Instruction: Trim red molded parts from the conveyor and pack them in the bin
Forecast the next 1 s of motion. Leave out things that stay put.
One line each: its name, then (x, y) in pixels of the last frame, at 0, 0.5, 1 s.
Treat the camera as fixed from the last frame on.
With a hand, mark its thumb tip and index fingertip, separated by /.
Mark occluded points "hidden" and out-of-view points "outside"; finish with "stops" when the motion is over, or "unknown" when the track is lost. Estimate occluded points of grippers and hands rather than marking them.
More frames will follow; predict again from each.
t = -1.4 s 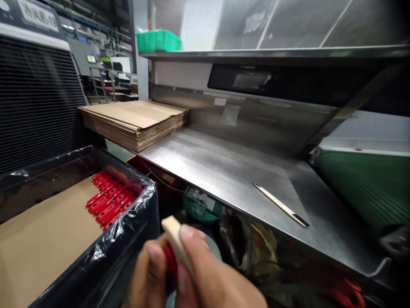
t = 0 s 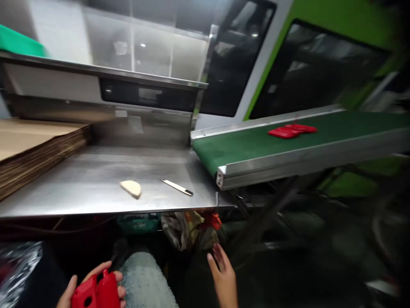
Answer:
orange heat gun: (210, 221) (210, 223) (196, 290)
right hand: (210, 254)/(212, 247) (195, 214)/(196, 209) (195, 280)/(189, 280)

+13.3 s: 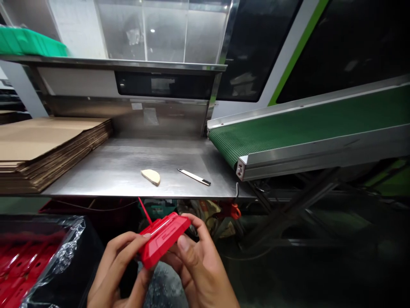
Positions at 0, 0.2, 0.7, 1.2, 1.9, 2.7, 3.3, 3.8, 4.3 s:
red molded plastic housing: (163, 239) (150, 242) (133, 248) (123, 237) (142, 224) (136, 242) (128, 231) (120, 264) (130, 253)
red molded plastic housing: hidden (178, 215) (185, 230) (188, 237) (167, 243) (184, 235) (185, 242) (175, 265) (178, 255)
thin red plastic runner: (145, 212) (156, 206) (158, 220) (157, 220) (158, 209) (163, 221) (160, 220) (146, 264) (153, 259)
right hand: (182, 237)/(184, 218) (162, 270)/(171, 230) unknown

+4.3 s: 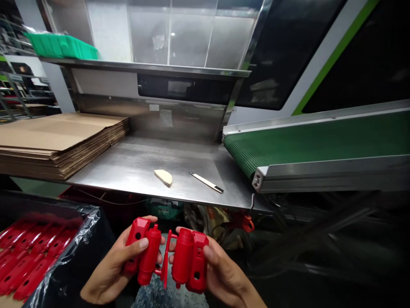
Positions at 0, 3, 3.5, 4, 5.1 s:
red molded plastic housing: (143, 249) hidden hidden hidden (138, 286)
red molded plastic housing: (190, 259) hidden (185, 173) stops

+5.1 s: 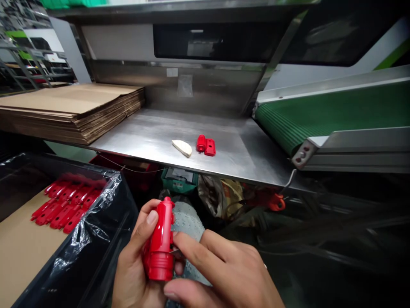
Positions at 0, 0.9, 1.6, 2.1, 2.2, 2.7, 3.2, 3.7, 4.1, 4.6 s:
red molded plastic housing: (160, 240) (154, 238) (156, 247) (156, 248) (156, 247) (156, 236) (153, 226) (120, 206) (151, 210) (175, 220)
cream-handled trimming knife: hidden hidden hidden hidden hidden hidden (200, 250) (201, 211) (227, 178) (249, 149)
left hand: (156, 212)/(157, 204) (152, 208)/(148, 201) (157, 210)/(152, 204) (160, 212)/(155, 204) (160, 213)/(154, 204) (157, 206)/(155, 200) (154, 199)/(157, 195) (139, 196)/(106, 176) (153, 188)/(146, 178) (153, 201)/(167, 190)
right hand: (168, 295)/(173, 239) (160, 283)/(167, 230) unknown

